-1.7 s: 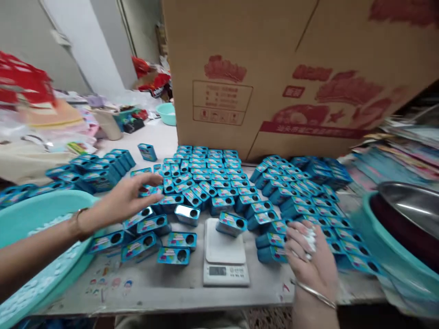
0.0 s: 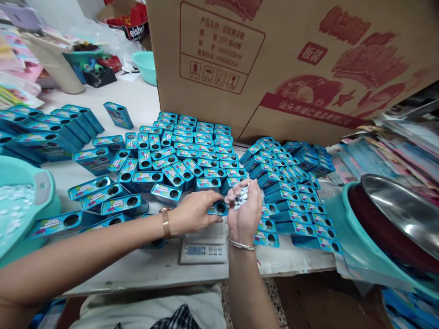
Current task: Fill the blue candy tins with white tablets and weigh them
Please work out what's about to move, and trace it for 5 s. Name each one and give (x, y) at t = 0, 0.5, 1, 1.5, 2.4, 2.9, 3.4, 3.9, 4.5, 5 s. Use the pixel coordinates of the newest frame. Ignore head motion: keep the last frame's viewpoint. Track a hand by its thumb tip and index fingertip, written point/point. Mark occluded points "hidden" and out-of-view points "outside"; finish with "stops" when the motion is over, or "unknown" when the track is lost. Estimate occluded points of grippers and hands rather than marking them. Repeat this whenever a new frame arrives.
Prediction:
handful of white tablets: (241, 197) (252, 197) (250, 201) (247, 200) (247, 201) (253, 203) (252, 203) (253, 203) (246, 203) (248, 201)
left hand: (220, 219)/(225, 202) (218, 227)/(222, 194) (205, 211)/(209, 193) (209, 205)/(208, 205) (210, 201)/(212, 203) (205, 203)/(207, 200) (226, 208)/(227, 208) (196, 202)/(201, 195) (210, 210)/(214, 199) (237, 213)/(233, 210)
right hand: (255, 179)/(243, 187) (265, 179)/(256, 187) (264, 183)/(258, 190) (261, 182)/(254, 190) (262, 183)/(255, 191) (266, 185)/(260, 193) (265, 186)/(260, 192) (265, 187)/(261, 193) (260, 186)/(255, 193) (260, 183)/(252, 192)

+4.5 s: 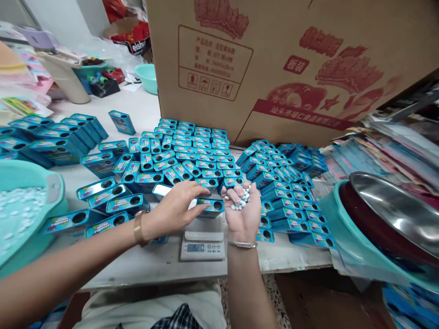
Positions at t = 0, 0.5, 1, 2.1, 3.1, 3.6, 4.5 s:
blue candy tin: (211, 207) (220, 203) (217, 206) (214, 206) (223, 202) (213, 207) (210, 207)
handful of white tablets: (240, 199) (241, 197) (242, 200) (268, 218) (238, 214) (269, 224) (274, 228)
left hand: (207, 206)/(210, 196) (231, 207)/(228, 206) (216, 197)/(219, 199) (209, 216)/(216, 196) (222, 206)/(227, 197) (209, 214)/(214, 198) (194, 237)/(202, 228)
right hand: (252, 183)/(248, 189) (252, 180)/(245, 188) (253, 183)/(247, 190) (276, 201)/(275, 208) (246, 203)/(248, 203) (276, 210)/(277, 215) (279, 213)/(280, 218)

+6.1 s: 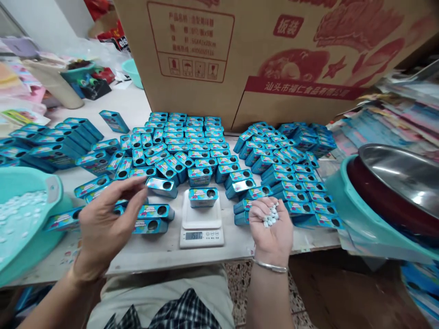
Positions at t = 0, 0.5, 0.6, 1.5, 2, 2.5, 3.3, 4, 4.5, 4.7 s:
blue candy tin: (203, 196) (203, 196) (203, 196) (203, 196) (203, 196) (203, 196) (144, 277) (63, 250) (55, 250) (55, 250)
blue candy tin: (148, 226) (148, 226) (148, 226) (148, 226) (148, 226) (148, 226) (148, 226) (148, 226) (141, 234) (139, 242)
handful of white tablets: (271, 216) (250, 213) (247, 214) (233, 224) (268, 218) (277, 223) (262, 213) (248, 221) (253, 226) (254, 227)
left hand: (147, 194)/(146, 180) (134, 231)/(134, 214) (147, 234)/(149, 217) (219, 223)/(224, 223) (171, 175)/(172, 172) (155, 194)/(151, 166) (122, 282)/(143, 263) (59, 261)/(57, 239) (131, 242)/(134, 221) (129, 249)/(132, 236)
right hand: (275, 200)/(277, 205) (256, 197)/(258, 201) (254, 198)/(256, 202) (239, 204)/(238, 209) (277, 202)/(278, 206) (284, 209)/(287, 211) (264, 199)/(271, 201) (248, 207)/(256, 206) (253, 210)/(258, 210) (257, 213)/(261, 214)

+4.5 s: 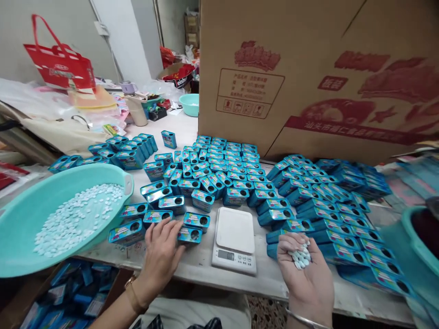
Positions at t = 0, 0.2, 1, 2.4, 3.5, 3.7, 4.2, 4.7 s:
blue candy tin: (189, 235) (188, 242) (249, 220) (248, 221) (242, 218) (243, 217) (251, 220) (257, 220)
handful of white tablets: (300, 256) (301, 258) (300, 253) (270, 211) (287, 215) (284, 212) (292, 212) (278, 211)
left hand: (179, 240)/(186, 222) (178, 246)/(183, 234) (203, 223)/(176, 190) (249, 227)/(254, 215) (230, 233)/(231, 208) (236, 229)/(239, 210) (245, 229)/(256, 222) (251, 226)/(263, 218)
right hand: (302, 239)/(307, 241) (305, 243)/(309, 246) (305, 235)/(309, 240) (283, 197)/(275, 203) (295, 201)/(292, 209) (293, 199)/(288, 207) (301, 202)/(297, 208) (288, 197)/(282, 205)

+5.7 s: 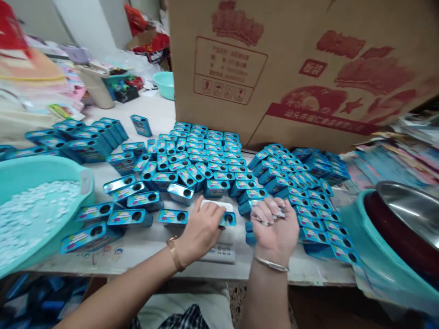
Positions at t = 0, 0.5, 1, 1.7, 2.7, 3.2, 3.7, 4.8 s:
blue candy tin: (227, 219) (177, 253) (111, 270) (111, 250) (121, 240) stops
blue candy tin: (173, 218) (173, 218) (173, 218) (173, 218) (186, 223) (221, 212) (221, 212) (226, 212)
handful of white tablets: (276, 216) (270, 224) (248, 223) (248, 221) (276, 229) (279, 224) (270, 216) (233, 206)
left hand: (221, 227)/(227, 211) (179, 261)/(181, 240) (119, 275)/(117, 267) (120, 257)/(122, 243) (180, 225)/(187, 213) (219, 221)/(204, 179) (168, 235)/(142, 204) (229, 217)/(231, 205)
right hand: (285, 201)/(286, 210) (276, 208)/(278, 215) (249, 208)/(254, 214) (249, 207)/(254, 212) (279, 214)/(283, 221) (282, 211)/(285, 219) (275, 204)/(274, 209) (251, 189)/(246, 199)

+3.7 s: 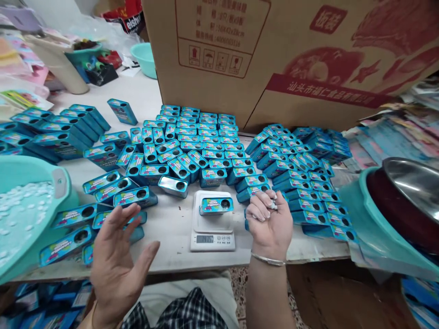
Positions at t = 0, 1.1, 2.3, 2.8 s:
blue candy tin: (217, 206) (223, 204) (219, 206) (228, 206)
handful of white tablets: (270, 206) (230, 200) (281, 209) (265, 212)
left hand: (158, 238)/(120, 209) (226, 210)/(228, 197) (203, 208)/(211, 196) (226, 206)/(230, 204)
right hand: (275, 192)/(275, 199) (250, 179)/(244, 191) (286, 194)/(285, 200) (270, 199)/(268, 206)

